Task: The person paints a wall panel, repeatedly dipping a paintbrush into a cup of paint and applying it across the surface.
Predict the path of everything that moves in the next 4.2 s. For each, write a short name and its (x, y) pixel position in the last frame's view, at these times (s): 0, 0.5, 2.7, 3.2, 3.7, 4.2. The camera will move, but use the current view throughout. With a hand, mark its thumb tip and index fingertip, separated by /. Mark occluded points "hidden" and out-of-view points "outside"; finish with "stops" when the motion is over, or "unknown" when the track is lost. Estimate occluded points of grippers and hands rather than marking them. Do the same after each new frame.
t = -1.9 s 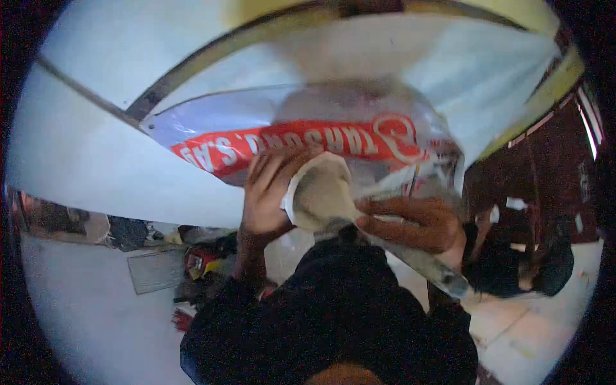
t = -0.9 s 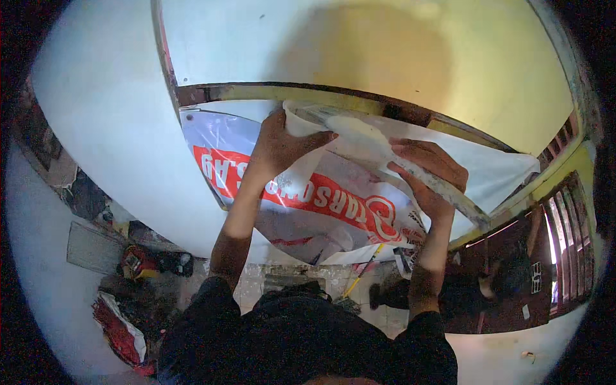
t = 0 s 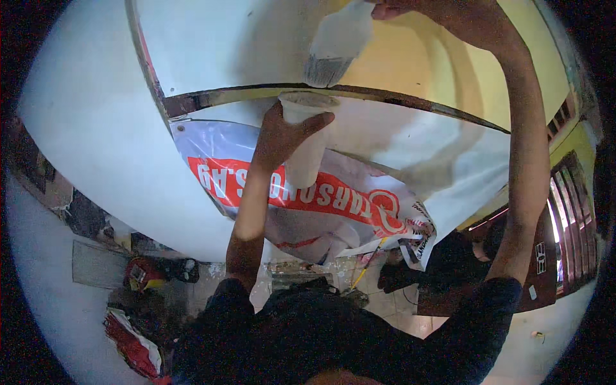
paint-stained flat paintbrush: (348, 24) (347, 17) hidden outside hidden hidden
left hand: (330, 114)/(317, 98) (334, 113)/(320, 98) (319, 112)/(306, 93) (324, 111)/(304, 93) (331, 113)/(316, 93) (317, 113)/(308, 96)

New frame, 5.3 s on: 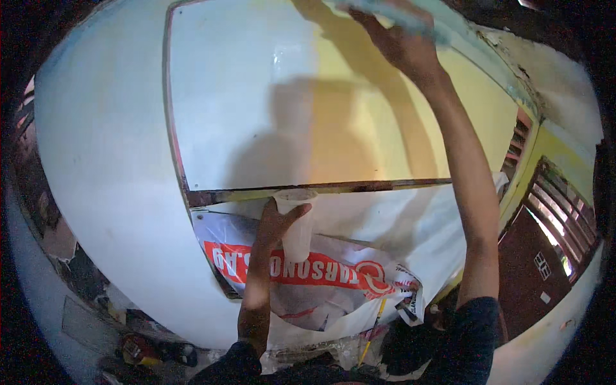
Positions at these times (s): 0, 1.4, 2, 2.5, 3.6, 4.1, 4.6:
white plastic paint cup: (296, 227) (299, 227) (297, 228) (298, 226) (287, 246) (290, 226) (272, 232)
paint-stained flat paintbrush: (385, 12) hidden (331, 157) (348, 133) (290, 222) (315, 20) (296, 197)
left hand: (306, 205)/(293, 192) (309, 204)/(301, 193) (306, 205)/(295, 195) (311, 203)/(301, 191) (296, 200)/(287, 188) (295, 199)/(286, 188) (280, 210)/(274, 195)
right hand: (341, 9)/outside outside (328, 167)/(326, 155) (345, 147)/(340, 128) (303, 230)/(284, 216) outside/(330, 1) (311, 203)/(290, 188)

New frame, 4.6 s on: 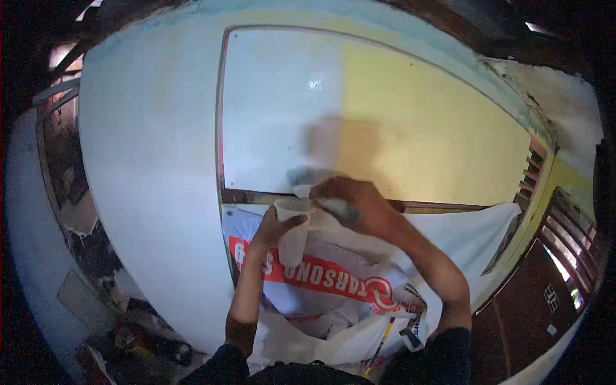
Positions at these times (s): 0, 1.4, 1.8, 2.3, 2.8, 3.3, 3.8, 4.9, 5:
white plastic paint cup: (293, 235) (291, 232) (294, 232) (307, 250) (306, 284) (294, 284) (294, 276) (287, 245) (287, 235)
paint-stained flat paintbrush: (318, 197) (301, 91) (315, 84) (361, 223) (365, 286) (331, 291) (335, 281) (354, 249) (356, 238)
left hand: (303, 215)/(298, 203) (299, 215)/(291, 201) (302, 219)/(296, 200) (314, 261)/(305, 235) (307, 293)/(305, 257) (302, 288)/(303, 256) (298, 277)/(297, 248) (307, 256)/(300, 232) (309, 248)/(300, 224)
right hand: (330, 204)/(314, 189) (311, 92)/(293, 83) (326, 86)/(307, 74) (392, 224)/(396, 213) (378, 278)/(384, 277) (321, 294)/(334, 286) (333, 295)/(334, 271) (376, 244)/(373, 243) (381, 232)/(374, 233)

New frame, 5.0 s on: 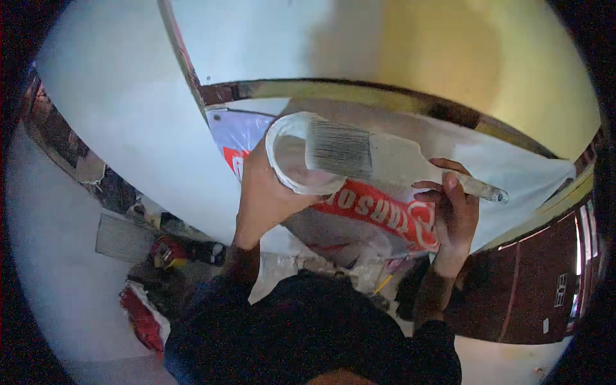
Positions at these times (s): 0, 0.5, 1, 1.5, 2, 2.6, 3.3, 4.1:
white plastic paint cup: (295, 159) (299, 141) (313, 124) (299, 190) (289, 202) (280, 235) (298, 224) (296, 225)
paint-stained flat paintbrush: (409, 167) (422, 121) outside hidden hidden outside outside hidden
left hand: (330, 179)/(316, 139) (325, 119)/(310, 87) (333, 126)/(321, 83) (307, 209)/(292, 158) (302, 218)/(289, 173) (298, 251)/(285, 205) (316, 237)/(302, 190) (313, 240)/(302, 196)
right hand: (451, 171)/(436, 162) (449, 146)/(447, 123) (461, 49)/(469, 34) unknown

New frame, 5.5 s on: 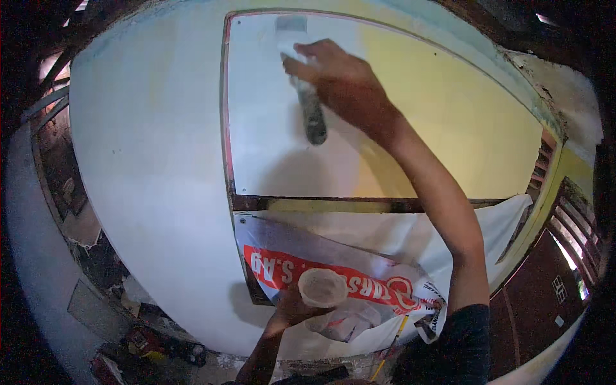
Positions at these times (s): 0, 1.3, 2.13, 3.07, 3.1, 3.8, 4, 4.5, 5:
white plastic paint cup: (321, 294) (301, 303) (289, 291) (262, 319) (263, 319) (268, 313) (263, 314) (261, 279) (273, 244)
paint-stained flat paintbrush: (301, 75) (285, 17) (338, 278) (315, 339) (316, 339) (323, 342) (327, 344) (332, 250) (346, 201)
left hand: (333, 307)/(320, 275) (314, 313)/(301, 285) (299, 305)/(276, 269) (259, 305)/(251, 284) (260, 306)/(255, 286) (264, 302)/(261, 283) (259, 300)/(249, 281) (283, 287)/(256, 254) (293, 232)/(272, 214)
right hand: (311, 72)/(292, 63) (288, 0)/outside (352, 288)/(331, 281) (320, 332)/(300, 326) (319, 331)/(300, 326) (321, 333)/(304, 325) (325, 335)/(309, 327) (350, 240)/(344, 238) (369, 191)/(362, 188)

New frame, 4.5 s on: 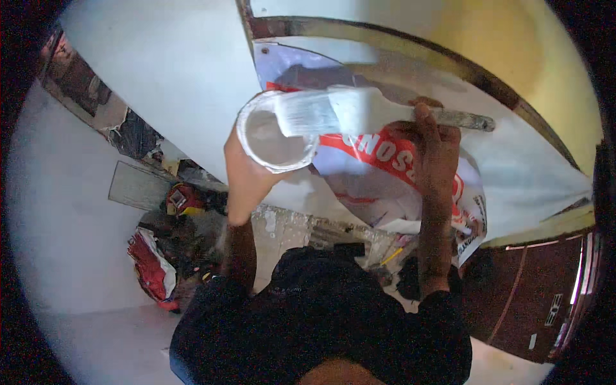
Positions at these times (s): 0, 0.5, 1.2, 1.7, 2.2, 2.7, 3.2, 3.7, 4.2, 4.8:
white plastic paint cup: (275, 137) (293, 86) outside (270, 26) (286, 68) (304, 134) (291, 156) (295, 167) (294, 172) (286, 171)
paint-stained flat paintbrush: (385, 113) (421, 45) hidden hidden hidden hidden (284, 29) outside hidden hidden
left hand: (305, 151)/(272, 100) (326, 70)/(297, 42) unknown
right hand: (416, 106)/(407, 101) (462, 42)/(451, 37) unknown

